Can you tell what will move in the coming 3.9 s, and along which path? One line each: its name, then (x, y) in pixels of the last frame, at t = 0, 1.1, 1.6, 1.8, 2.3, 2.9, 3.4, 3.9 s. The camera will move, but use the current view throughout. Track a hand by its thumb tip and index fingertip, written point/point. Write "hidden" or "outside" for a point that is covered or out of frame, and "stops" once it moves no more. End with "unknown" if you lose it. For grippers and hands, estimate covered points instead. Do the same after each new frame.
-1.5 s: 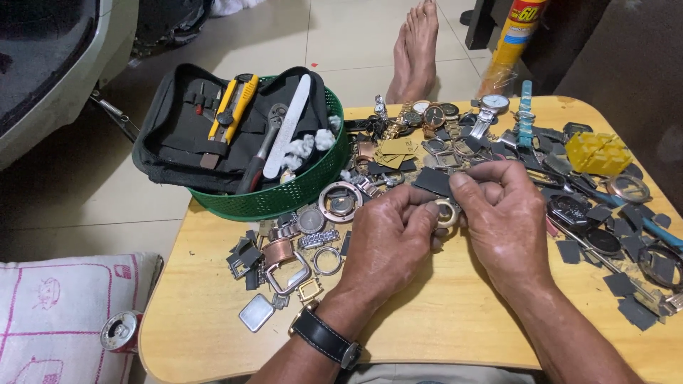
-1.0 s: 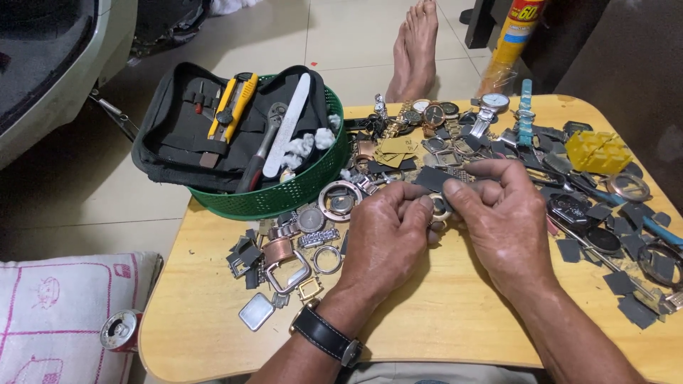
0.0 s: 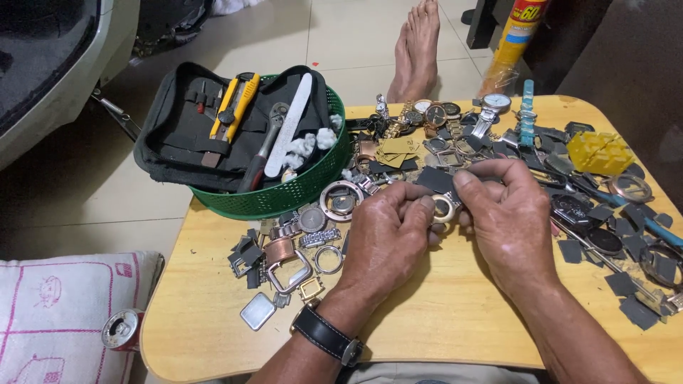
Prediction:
left hand: (428, 208)/(435, 205) (464, 219)/(448, 200) (429, 204)/(445, 210) (427, 214)/(450, 203) (437, 210)/(442, 214) (434, 209)/(439, 214) (430, 209)/(435, 211) (435, 212)/(436, 217)
right hand: (459, 184)/(469, 169) (470, 184)/(474, 170) (442, 195)/(445, 178) (450, 198)/(452, 177) (450, 191)/(463, 176) (448, 192)/(461, 176) (446, 198)/(449, 192) (444, 199)/(445, 189)

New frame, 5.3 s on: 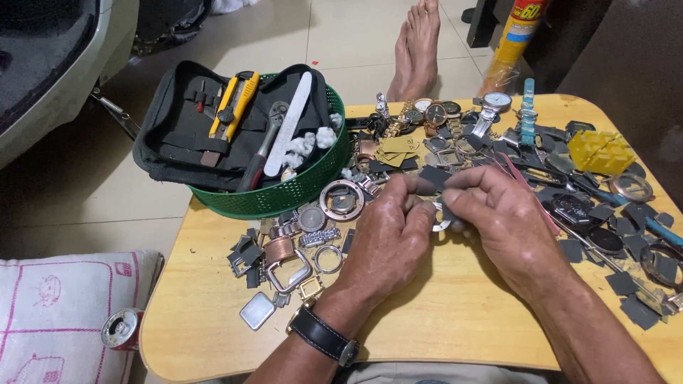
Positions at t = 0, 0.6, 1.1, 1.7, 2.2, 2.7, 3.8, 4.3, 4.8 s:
left hand: (426, 208)/(433, 194) (429, 206)/(431, 191) (427, 207)/(430, 193) (428, 206)/(432, 194) (424, 205)/(425, 187) (418, 202)/(422, 187) (426, 204)/(428, 194) (432, 207)/(437, 195) (425, 203)/(424, 182)
right hand: (452, 201)/(447, 187) (454, 202)/(452, 184) (456, 201)/(452, 182) (451, 205)/(452, 185) (449, 209)/(442, 183) (438, 212)/(439, 193) (451, 200)/(458, 173) (456, 189)/(463, 171) (449, 207)/(451, 178)

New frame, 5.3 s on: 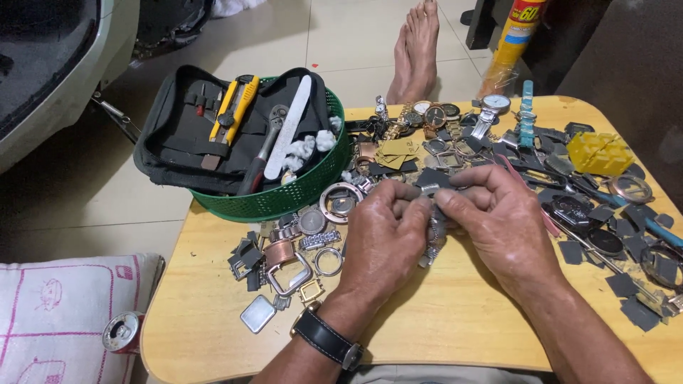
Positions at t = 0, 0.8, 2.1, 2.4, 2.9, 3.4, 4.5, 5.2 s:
gold-rimmed watch case with silver metal band: (435, 219) (448, 225) (441, 218) (440, 219) (447, 217) (428, 195) (440, 198) (443, 200)
left hand: (425, 207)/(424, 203) (434, 198)/(438, 231) (429, 212)/(437, 208) (430, 209)/(440, 204) (435, 213)/(443, 206) (423, 201)/(422, 183) (430, 208)/(435, 186) (432, 208)/(439, 189)
right hand: (448, 201)/(451, 178) (458, 207)/(451, 187) (452, 212)/(443, 186) (446, 211)/(445, 195) (456, 196)/(454, 181) (442, 200)/(445, 189) (450, 196)/(459, 175) (450, 201)/(460, 168)

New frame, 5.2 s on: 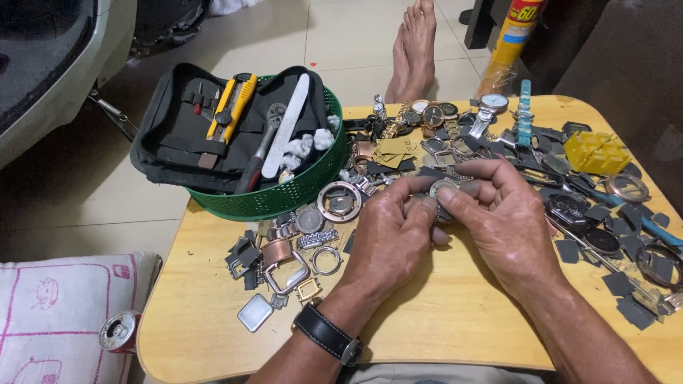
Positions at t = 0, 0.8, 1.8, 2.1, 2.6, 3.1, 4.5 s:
left hand: (431, 205)/(438, 187) (430, 204)/(438, 188) (424, 207)/(446, 210) (432, 206)/(438, 213) (433, 211)/(432, 187) (439, 215)/(441, 195) (426, 205)/(414, 171)
right hand: (449, 199)/(459, 166) (462, 187)/(467, 169) (447, 197)/(455, 173) (449, 189)/(456, 182) (447, 201)/(452, 175) (444, 193)/(451, 183) (442, 201)/(446, 168)

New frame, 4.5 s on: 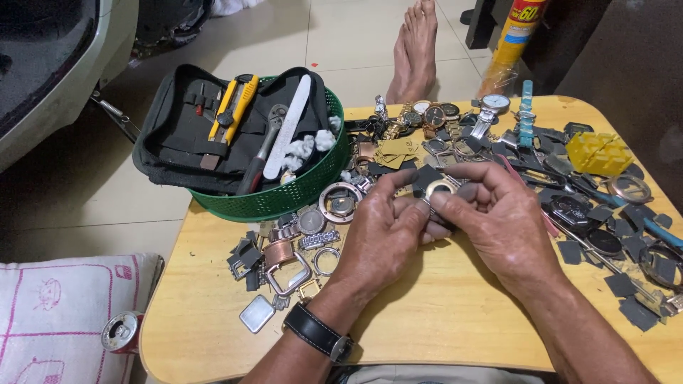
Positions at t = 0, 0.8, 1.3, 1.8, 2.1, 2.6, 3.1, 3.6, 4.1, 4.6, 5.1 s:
gold-rimmed watch case with silver metal band: (439, 194) (444, 201) (436, 215) (435, 215) (437, 212) (435, 216) (440, 210) (441, 211) (433, 202) (431, 203) (432, 196)
left hand: (426, 206)/(414, 172) (418, 208)/(414, 167) (425, 217)/(422, 174) (420, 194)/(401, 167) (427, 206)/(415, 174) (423, 202)/(413, 178) (434, 215)/(425, 176) (427, 217)/(416, 170) (421, 205)/(409, 175) (417, 205)/(410, 175) (430, 212)/(416, 172)
right hand: (443, 202)/(446, 169) (464, 179)/(470, 171) (435, 206)/(437, 195) (434, 204)/(430, 194) (447, 194)/(451, 185) (438, 198)/(445, 195) (450, 193)/(447, 174) (451, 198)/(455, 174) (448, 203)/(454, 170) (444, 207)/(447, 171) (449, 196)/(445, 178)

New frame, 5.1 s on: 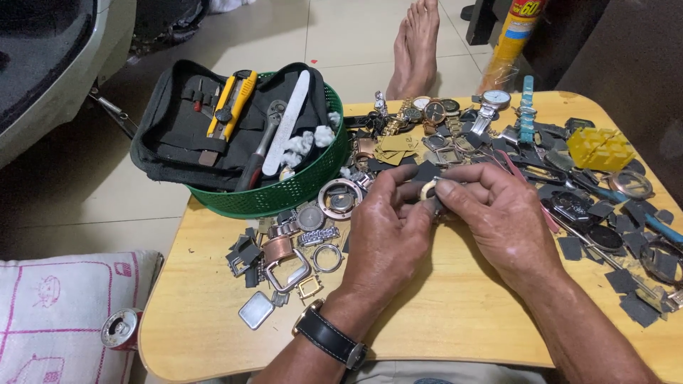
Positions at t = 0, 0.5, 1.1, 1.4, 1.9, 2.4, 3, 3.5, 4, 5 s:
gold-rimmed watch case with silver metal band: (431, 193) (443, 198) (442, 201) (439, 203) (439, 206) (433, 199) (429, 198) (439, 199) (437, 198) (441, 194)
left hand: (430, 209)/(415, 169) (432, 214)/(415, 172) (427, 207)/(436, 194) (421, 206)/(433, 193) (422, 204)/(434, 199) (419, 201)/(430, 191) (417, 199)/(428, 186) (429, 206)/(437, 194) (427, 206)/(432, 187) (426, 204)/(428, 183)
right hand: (449, 193)/(444, 176) (456, 187)/(458, 172) (458, 186)/(459, 167) (455, 194)/(458, 167) (448, 194)/(448, 178) (449, 206)/(448, 173) (443, 209)/(444, 179) (455, 190)/(458, 166) (453, 195)/(453, 172) (452, 190)/(458, 166)

